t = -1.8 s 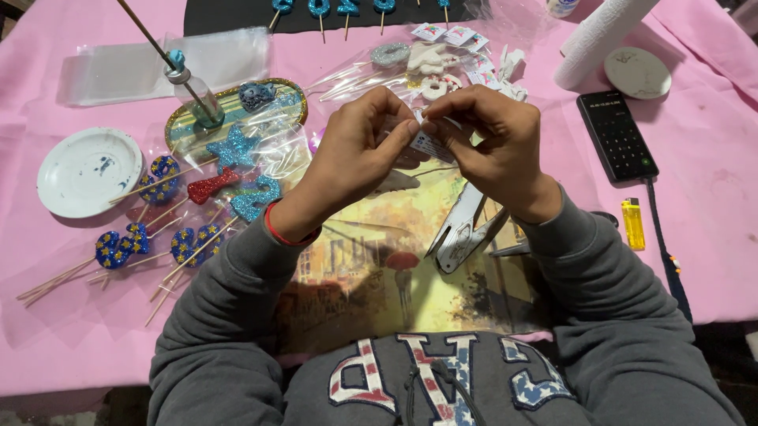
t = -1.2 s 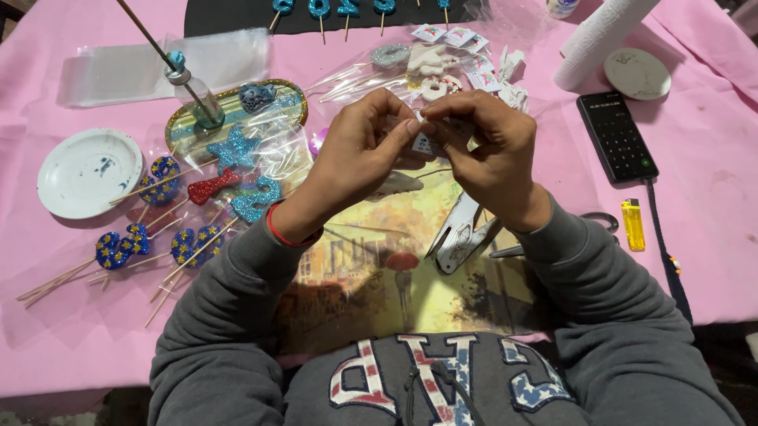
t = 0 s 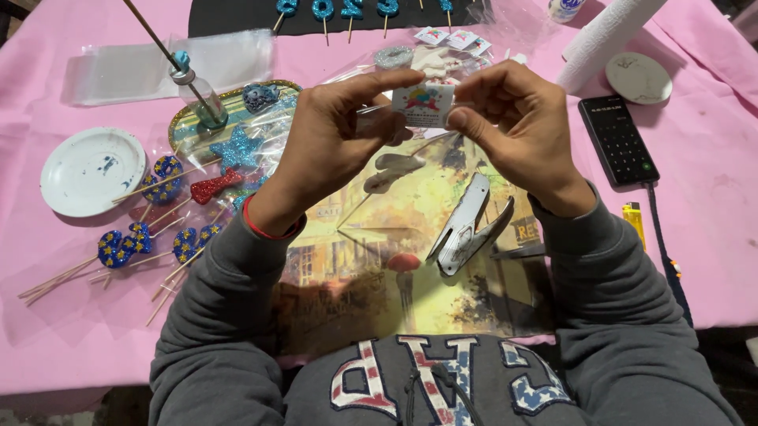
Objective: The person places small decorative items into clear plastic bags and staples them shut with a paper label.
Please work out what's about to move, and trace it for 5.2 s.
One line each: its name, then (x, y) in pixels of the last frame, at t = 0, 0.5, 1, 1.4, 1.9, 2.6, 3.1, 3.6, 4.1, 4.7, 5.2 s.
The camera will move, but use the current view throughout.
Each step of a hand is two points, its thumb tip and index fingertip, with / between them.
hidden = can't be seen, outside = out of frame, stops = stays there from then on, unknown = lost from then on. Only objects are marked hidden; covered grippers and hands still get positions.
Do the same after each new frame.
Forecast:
clear bag with white number topper: (393, 169) (387, 176) (378, 171) (381, 171) (380, 176) (372, 177) (377, 183) (379, 181) stops
printed paper label: (423, 104) (422, 115) (418, 109) (421, 108) (425, 122) (422, 131) (424, 144) (413, 134) (413, 138) (417, 133) (415, 131)
metal plier stapler: (469, 226) (469, 226) (469, 226) (469, 226) (469, 226) (472, 229) (511, 90) (457, 127) (453, 134) (463, 122) (460, 120)
left hand: (397, 131)/(420, 79) (395, 116)/(398, 100) (393, 104)/(391, 96) (405, 121)/(401, 103) (407, 130)/(405, 113) (406, 138)/(404, 122) (404, 148)/(407, 135) (400, 143)/(403, 131) (396, 146)/(401, 137) (400, 141)/(401, 134) (402, 141)/(407, 130)
right hand: (449, 124)/(461, 94) (433, 140)/(438, 94) (428, 132)/(434, 86) (426, 132)/(434, 85) (455, 101)/(454, 89) (472, 218)/(465, 205) (555, 76)/(545, 37) (470, 90)/(476, 66) (466, 94)/(463, 78) (491, 83)/(465, 59) (496, 90)/(490, 62)

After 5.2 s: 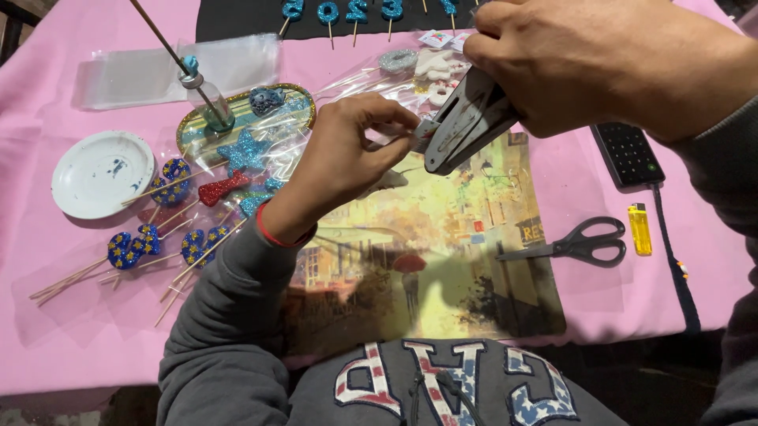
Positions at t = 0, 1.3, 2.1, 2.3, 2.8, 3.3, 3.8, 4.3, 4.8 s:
clear bag with white number topper: (392, 180) (390, 181) (380, 136) (402, 152) (398, 53) (411, 50) (414, 42) stops
printed paper label: (424, 131) (417, 140) (383, 47) (407, 53) (455, 43) (472, 40) (459, 35) stops
metal plier stapler: (471, 121) (460, 127) (452, 229) (460, 228) stops
clear bag with turquoise number 2 topper: (257, 200) (257, 200) (257, 200) hidden hidden hidden hidden (272, 194) (312, 254)
left hand: (411, 141)/(416, 130) (407, 143)/(412, 139) (354, 68)/(342, 56) (376, 72)/(368, 61) (369, 52)/outside (383, 64)/(356, 11) (321, 147)/(311, 140) (287, 146)/(260, 126) (274, 138)/(254, 109)
right hand: (507, 90)/(501, 62) (474, 88)/(485, 62) (453, 269)/(443, 183) (431, 219)/(419, 156) (420, 66)/(414, 57) (428, 65)/(421, 65) (463, 147)/(457, 141) (433, 214)/(426, 213) (425, 217)/(418, 216)

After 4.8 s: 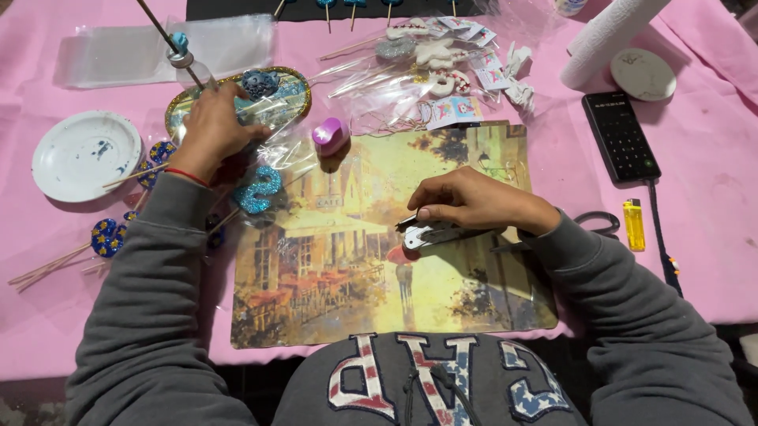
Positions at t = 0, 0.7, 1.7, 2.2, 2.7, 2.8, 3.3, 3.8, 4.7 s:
clear bag with red glitter topper: hidden (233, 152) (381, 203) (391, 211) (385, 214) (385, 214) (379, 211) (377, 213) (366, 215)
crumpled white tissue: (518, 76) (518, 76) (518, 76) (518, 76) (518, 76) (518, 76) (518, 76) (518, 76) (570, 32)
left hand: (266, 130)/(246, 99) (251, 94)/(252, 95) (394, 132)/(392, 127) (412, 176)/(415, 143) (407, 174)/(410, 135) (406, 172)/(409, 136) (406, 172)/(406, 136) (402, 167)/(405, 129) (398, 167)/(398, 129)
right hand: (421, 215)/(414, 213) (418, 185)/(406, 175) (423, 152)/(437, 129) (437, 154)/(454, 117) (507, 102)/(496, 55) (493, 107)/(482, 52) (438, 158)/(457, 77) (558, 31)/(579, 14) outside/(571, 4)

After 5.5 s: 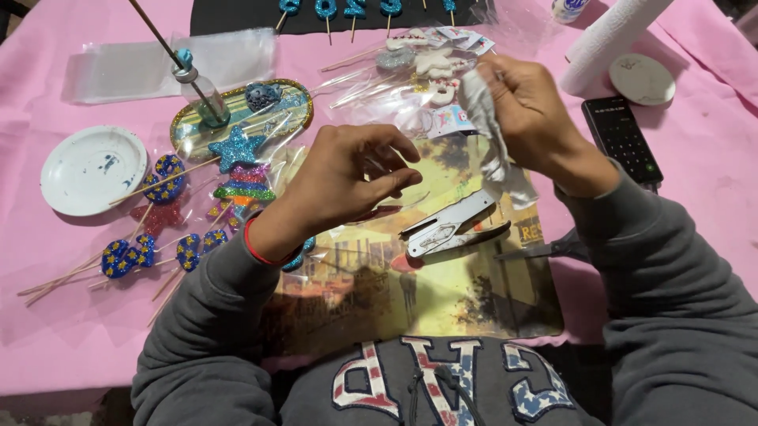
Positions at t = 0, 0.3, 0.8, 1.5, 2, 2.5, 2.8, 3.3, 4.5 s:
clear bag with red glitter topper: (377, 213) (381, 209) (365, 219) (375, 211) (381, 217) (365, 201) (371, 205) (368, 209) (362, 212)
crumpled white tissue: (488, 130) (452, 138) (529, 133) (590, 167) (590, 167) (590, 167) (536, 170) (546, 166) (570, 125)
left hand: (416, 181)/(412, 164) (413, 171)/(413, 170) (406, 169)/(408, 169) (410, 156)/(410, 154) (377, 118)/(351, 79) (369, 116)/(358, 69) (363, 133)/(362, 71) (365, 135)/(366, 77) (368, 140)/(373, 77)
right hand: (475, 72)/(471, 107) (435, 170)/(446, 126) (541, 72)/(527, 117) (455, 148)/(485, 126) (453, 131)/(466, 112) (476, 102)/(496, 88) (551, 172)/(561, 164) (571, 160)/(569, 162) (598, 119)/(610, 70)

